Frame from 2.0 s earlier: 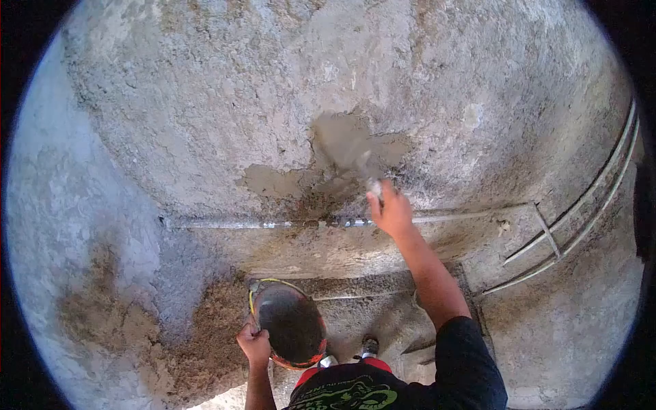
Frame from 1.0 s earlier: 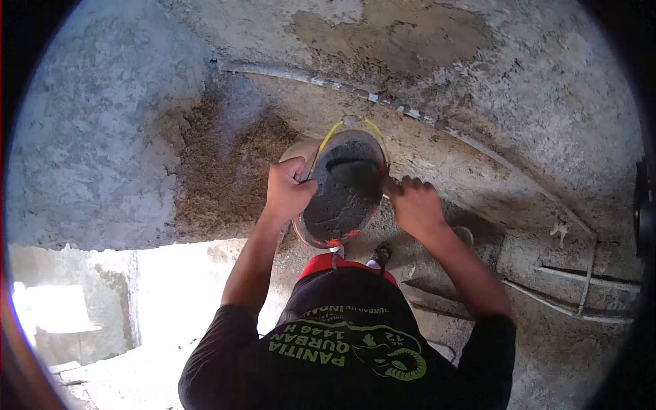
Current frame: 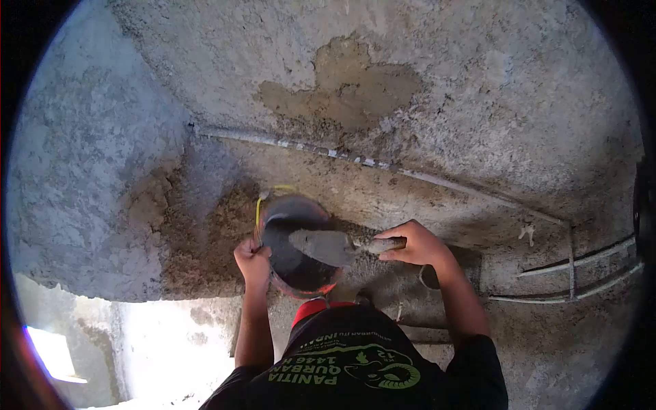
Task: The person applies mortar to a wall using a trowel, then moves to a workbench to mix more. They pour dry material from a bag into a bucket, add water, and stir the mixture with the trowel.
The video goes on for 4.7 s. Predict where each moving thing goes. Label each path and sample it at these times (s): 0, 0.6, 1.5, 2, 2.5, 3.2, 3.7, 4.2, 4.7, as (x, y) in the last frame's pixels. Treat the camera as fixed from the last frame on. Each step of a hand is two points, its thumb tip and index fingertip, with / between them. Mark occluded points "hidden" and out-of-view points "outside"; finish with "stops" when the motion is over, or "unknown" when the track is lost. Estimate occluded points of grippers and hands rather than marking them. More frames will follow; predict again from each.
orange mortar bucket with yellow handle: (297, 246) (306, 265) (271, 251) (254, 236) (256, 237) (284, 235) (304, 244) (322, 236) (294, 230)
pointed mason's trowel: (343, 246) (366, 181) (404, 132) (367, 101) (357, 223) (435, 145) (418, 166) (428, 295) (324, 234)
left hand: (268, 249)/(258, 254) (276, 270)/(269, 274) (244, 255)/(246, 236) (226, 241)/(221, 242) (231, 239)/(227, 237) (251, 241)/(243, 244) (269, 253)/(261, 257) (298, 231)/(291, 233) (267, 223)/(252, 219)
right hand: (382, 259)/(378, 237) (396, 210)/(393, 205) (393, 168)/(406, 160) (360, 140)/(371, 133) (348, 249)/(361, 245) (420, 183)/(436, 175) (410, 198)/(419, 192) (422, 299)/(434, 295) (331, 269)/(340, 249)

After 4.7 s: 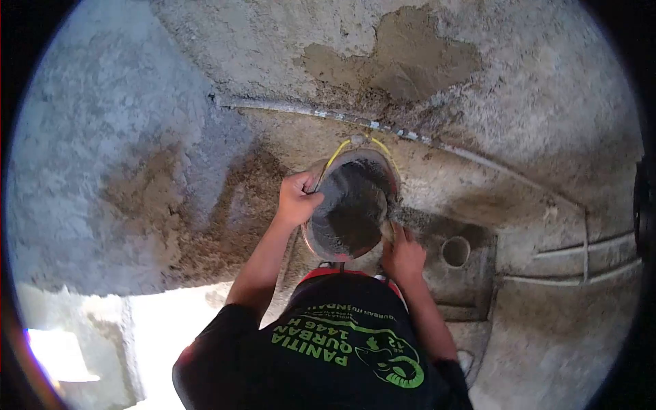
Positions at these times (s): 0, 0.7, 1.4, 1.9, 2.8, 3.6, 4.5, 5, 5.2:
orange mortar bucket with yellow handle: (348, 203) (283, 198) (338, 198) (372, 238) (317, 219) (247, 226) (273, 224) (292, 199) (308, 187)
pointed mason's trowel: (377, 208) (281, 216) (353, 210) (395, 242) (332, 227) (380, 192) (389, 97) (401, 210) (423, 155)
left hand: (317, 196)/(301, 193) (259, 181)/(244, 174) (313, 175)/(297, 166) (382, 195)/(371, 185) (281, 202)/(262, 200) (223, 226)/(219, 225) (240, 227)/(230, 229) (262, 204)/(254, 205) (277, 189)/(269, 190)
right hand: (386, 245)/(395, 223) (291, 250)/(289, 223) (359, 253)/(357, 225) (404, 255)/(407, 243) (357, 259)/(360, 241) (386, 189)/(385, 195) (384, 131)/(395, 123) (397, 236)/(402, 240) (412, 189)/(415, 189)

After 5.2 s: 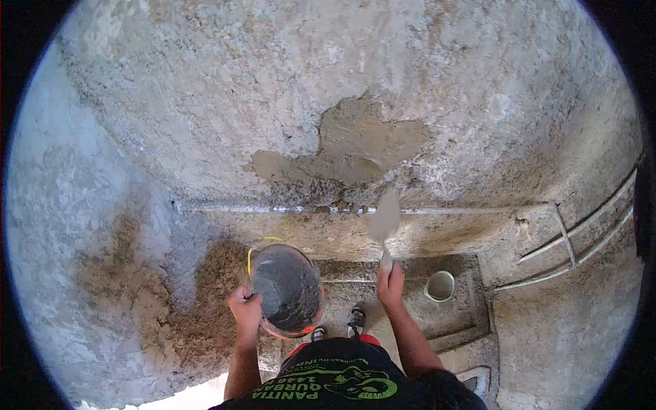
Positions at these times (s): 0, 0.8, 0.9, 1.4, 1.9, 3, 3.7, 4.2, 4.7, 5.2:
orange mortar bucket with yellow handle: (285, 290) (285, 309) (280, 308) (278, 305) (280, 305) (271, 310) (276, 329) (285, 330) (329, 323) (336, 319)
pointed mason's trowel: (385, 232) (363, 205) (374, 177) (409, 268) (399, 169) (313, 299) (284, 328) (306, 310) (348, 305) (333, 326)
left hand: (257, 297)/(250, 300) (256, 318)/(247, 321) (251, 316)/(246, 319) (247, 315)/(242, 318) (251, 313)/(242, 317) (251, 308)/(243, 311) (246, 322)/(232, 325) (255, 323)/(238, 323) (284, 312)/(266, 310) (293, 309)/(275, 303)
right hand: (382, 268)/(385, 265) (368, 238)/(378, 227) (374, 216)/(384, 206) (405, 294)/(410, 290) (388, 210)/(397, 204) (342, 321)/(340, 303) (298, 348)/(292, 331) (321, 335)/(317, 324) (357, 347)/(359, 318) (340, 358)/(341, 335)

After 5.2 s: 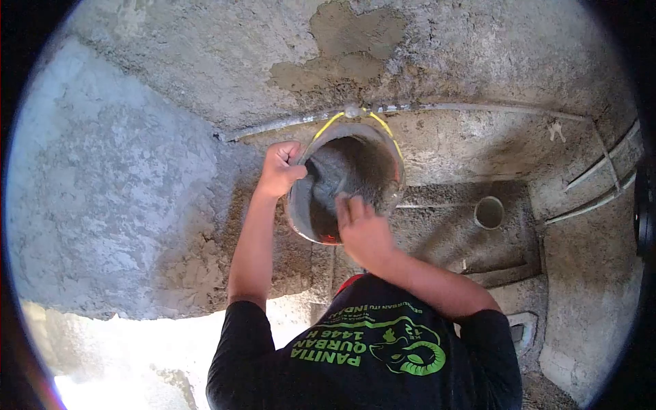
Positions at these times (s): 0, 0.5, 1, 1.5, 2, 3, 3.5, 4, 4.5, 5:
orange mortar bucket with yellow handle: (343, 182) (325, 194) (340, 175) (356, 173) (354, 168) (310, 203) (292, 189) (279, 204) (298, 234) (307, 244)
pointed mason's trowel: (339, 187) (353, 178) (366, 188) (363, 205) (369, 204) (334, 230) (300, 200) (305, 202) (360, 120) (381, 171)
left hand: (302, 171)/(284, 163) (296, 178)/(281, 175) (314, 162)/(300, 161) (334, 164)/(320, 164) (339, 171)/(325, 172) (315, 209)/(307, 207) (273, 203)/(261, 210) (263, 217)/(254, 225) (279, 249)/(274, 256) (286, 267)/(281, 275)
right hand: (350, 227)/(348, 197) (375, 214)/(370, 193) (386, 220)/(379, 193) (373, 222)/(373, 208) (379, 215)/(383, 206) (341, 237)/(339, 233) (321, 213)/(324, 199) (336, 204)/(333, 190) (374, 123)/(375, 132) (397, 213)/(396, 207)

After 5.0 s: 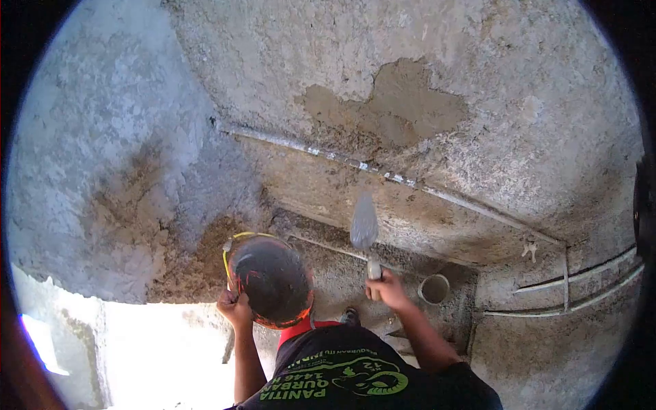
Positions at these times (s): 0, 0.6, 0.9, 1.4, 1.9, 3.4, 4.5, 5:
orange mortar bucket with yellow handle: (270, 281) (257, 279) (249, 249) (231, 211) (243, 215) (256, 280) (238, 243) (253, 218)
pointed mason's trowel: (366, 238) (397, 237) (426, 211) (386, 195) (358, 187) (325, 260) (361, 142) (361, 142)
left hand: (241, 296)/(235, 303) (231, 290)/(225, 295) (220, 256)/(219, 255) (210, 217)/(200, 216) (220, 215)/(210, 215) (231, 280)/(230, 283) (216, 247)/(208, 248) (228, 221)/(219, 220)
right hand: (366, 282)/(367, 275) (392, 268)/(389, 268) (412, 231)/(420, 230) (374, 210)/(381, 212) (345, 204)/(357, 203) (349, 282)/(338, 281) (362, 170)/(372, 165) (359, 168)/(370, 165)

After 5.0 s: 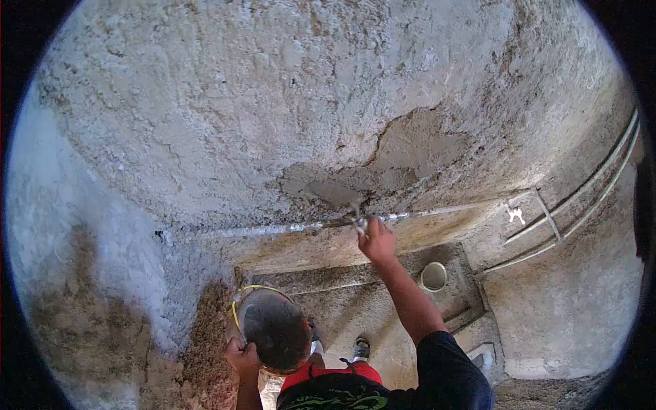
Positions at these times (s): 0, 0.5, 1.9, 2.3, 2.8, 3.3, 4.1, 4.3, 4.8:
orange mortar bucket with yellow handle: (273, 330) (286, 332) (306, 351) (348, 352) (399, 355) (363, 380) (328, 391) (326, 380) (321, 376)
pointed mason's trowel: (348, 199) (426, 208) (376, 272) (419, 337) (403, 339) (358, 358) (329, 356) (334, 360) (314, 377)
left hand: (248, 346)/(240, 351) (260, 344)/(253, 347) (280, 366)/(274, 374) (323, 363)/(320, 371) (377, 364)/(368, 373) (338, 385)/(323, 393) (307, 383)/(290, 391) (309, 364)/(295, 366) (319, 369)/(310, 369)
right hand: (358, 229)/(369, 221) (419, 235)/(415, 235) (389, 295)/(396, 287) (421, 356)/(427, 349) (414, 354)/(411, 336) (374, 377)/(369, 363) (356, 375)/(357, 367) (353, 366)/(347, 356) (334, 383)/(321, 378)

